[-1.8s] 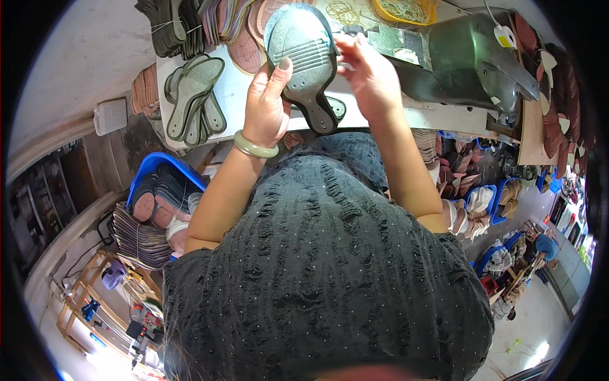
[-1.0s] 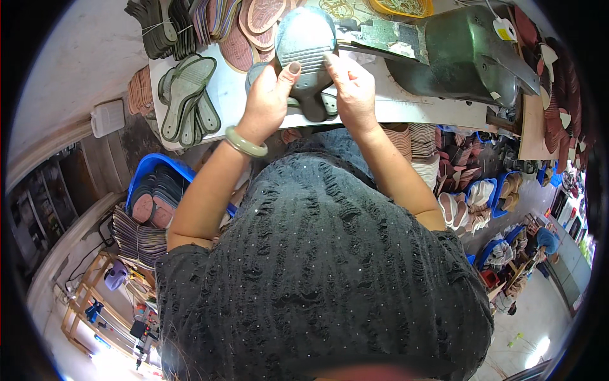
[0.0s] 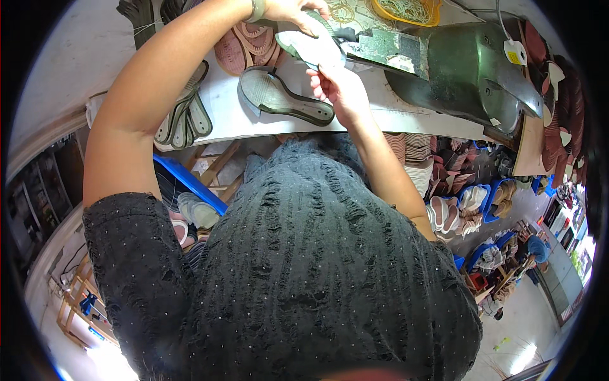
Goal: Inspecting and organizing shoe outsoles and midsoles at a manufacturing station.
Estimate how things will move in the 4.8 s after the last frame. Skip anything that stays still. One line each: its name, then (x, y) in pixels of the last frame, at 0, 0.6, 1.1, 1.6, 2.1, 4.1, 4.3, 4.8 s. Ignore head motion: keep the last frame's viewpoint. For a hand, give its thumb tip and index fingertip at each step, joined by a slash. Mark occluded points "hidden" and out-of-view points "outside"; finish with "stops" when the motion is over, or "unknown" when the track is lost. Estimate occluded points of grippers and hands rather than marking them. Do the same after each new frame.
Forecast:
olive green shoe sole: (312, 46) (283, 49) (306, 62) (266, 58) (180, 85) (175, 91) stops
olive green shoe sole: (281, 96) (281, 96) (281, 96) (281, 96) (255, 101) (181, 146) (181, 134) (232, 113)
left hand: (318, 32)/(333, 23) (302, 37)/(301, 21) (312, 39)/(301, 23) (278, 65)/(240, 43) (191, 91)/(173, 64) (223, 92)/(245, 71) (231, 87)/(247, 72) (246, 80)/(261, 66)
right hand: (323, 64)/(310, 73) (327, 47)/(314, 62) (299, 88)/(309, 94) (264, 95)/(269, 93) (299, 113)/(297, 84) (295, 53)/(281, 46) (276, 54)/(274, 51) (292, 61)/(290, 35)

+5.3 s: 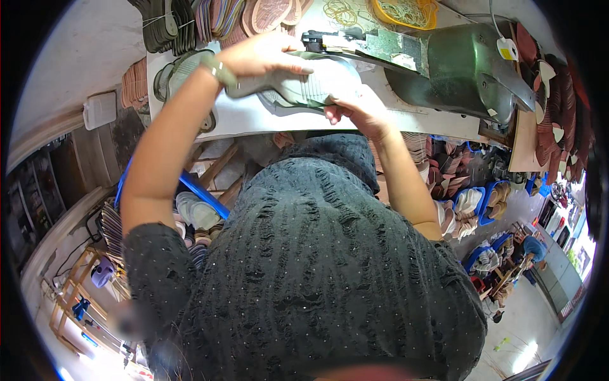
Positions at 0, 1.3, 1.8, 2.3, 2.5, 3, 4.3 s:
olive green shoe sole: (295, 81) (289, 43) (312, 58) (223, 70) (188, 71) (184, 75) (184, 75)
olive green shoe sole: (281, 99) (281, 99) (281, 99) (281, 99) (280, 89) (279, 89) (251, 96)
left hand: (307, 74)/(302, 63) (310, 29)/(311, 20) (318, 38)/(308, 24) (232, 34)/(229, 26) (191, 58)/(176, 47) (234, 86)/(225, 74) (267, 126)/(279, 115)
right hand: (338, 92)/(326, 90) (337, 44)/(327, 56) (310, 93)/(309, 82) (303, 104)/(310, 80) (306, 107)/(306, 82) (308, 107)/(306, 82) (285, 103)/(280, 91)

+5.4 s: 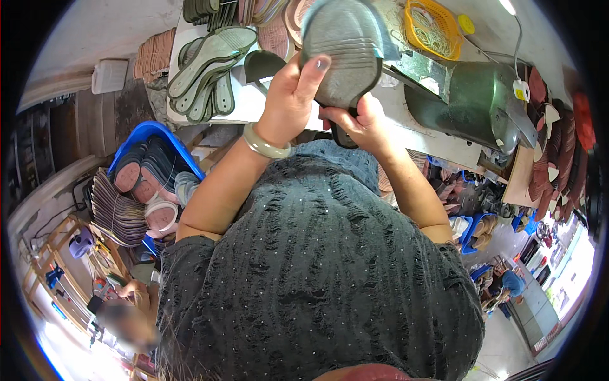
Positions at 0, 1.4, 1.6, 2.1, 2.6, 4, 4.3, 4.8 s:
olive green shoe sole: (344, 67) (344, 71) (338, 90) (363, 61) (358, 37) (222, 52) (225, 46) (213, 55)
olive green shoe sole: (265, 70) (265, 70) (265, 70) (265, 70) (265, 70) (265, 70) (272, 88) (297, 81)
left hand: (319, 58)/(333, 60) (341, 82)/(342, 71) (346, 92)/(339, 77) (371, 56)/(379, 47) (370, 32)/(378, 33) (225, 33)/(220, 23) (222, 33)/(211, 20) (232, 51)/(247, 48)
right hand: (323, 114)/(327, 98) (363, 75)/(373, 57) (373, 100)/(363, 95) (360, 83)/(347, 90) (370, 58)/(355, 66) (291, 102)/(298, 97) (282, 96)/(295, 92) (319, 90)/(293, 80)

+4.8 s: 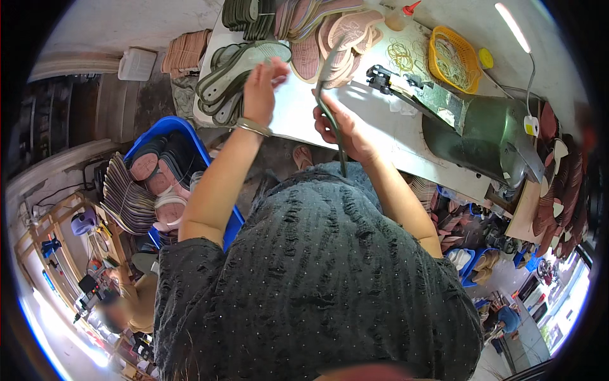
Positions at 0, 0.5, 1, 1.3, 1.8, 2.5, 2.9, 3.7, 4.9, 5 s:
olive green shoe sole: (328, 100) (370, 103) (427, 95) (414, 97) (423, 98) (443, 86) (443, 73) (431, 92) hidden hidden
stack of olive green soles: (231, 83) (231, 83) (231, 83) (231, 83) (231, 83) (231, 83) (231, 83) (231, 83) (255, 88) (266, 89)
left hand: (267, 62)/(280, 62) (341, 78)/(368, 97) (361, 102)/(373, 90) (364, 98)/(372, 88) (359, 87)/(369, 80) (381, 86)/(392, 67) (397, 71)/(401, 60) (373, 80)/(375, 64) (238, 83)/(240, 93) (261, 83)/(263, 93)
right hand: (345, 111)/(320, 99) (338, 141)/(335, 131) (361, 137)/(361, 113) (400, 88)/(392, 83) (389, 96)/(400, 73) (373, 116)/(363, 119) (385, 98)/(371, 100) (378, 107)/(369, 108) (277, 80)/(286, 77) (289, 76)/(299, 70)

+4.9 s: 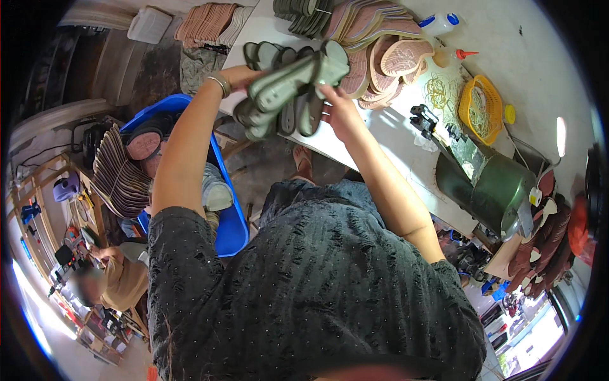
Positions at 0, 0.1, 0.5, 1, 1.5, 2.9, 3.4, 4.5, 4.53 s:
stack of olive green soles: (290, 88) (304, 93) (296, 94) (296, 88) (267, 59) (331, 129) (407, 174) (452, 219) (446, 216)
left hand: (268, 74)/(266, 84) (297, 83)/(293, 92) (295, 83)/(282, 78) (296, 85)/(274, 71) (291, 90)/(287, 77) (279, 101)/(311, 101) (362, 95)/(395, 119) (405, 134)/(427, 147) (399, 132)/(422, 145)
right hand: (319, 87)/(323, 82) (333, 86)/(340, 79) (317, 96)/(325, 79) (307, 104)/(335, 72) (291, 100)/(347, 47) (316, 130)/(336, 121) (397, 165)/(397, 167) (423, 171)/(429, 167) (422, 170)/(429, 165)

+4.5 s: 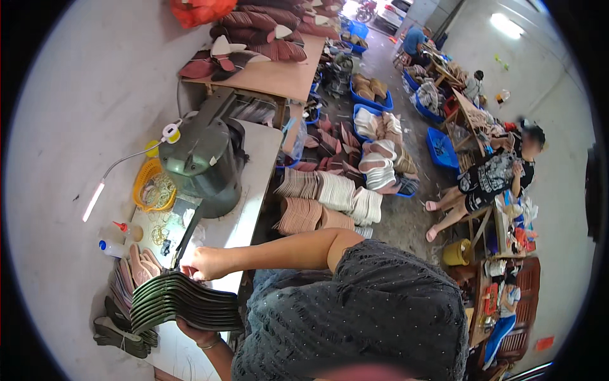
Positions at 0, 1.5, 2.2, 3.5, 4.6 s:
stack of olive green soles: (183, 304) outside outside (194, 361) outside
left hand: (172, 314)/(177, 287) outside/(167, 373) (203, 380)/outside (192, 363)/(194, 363) outside
right hand: (194, 281)/(189, 274) (171, 307)/(177, 316) (190, 358)/(193, 366) (213, 324)/(208, 328) outside

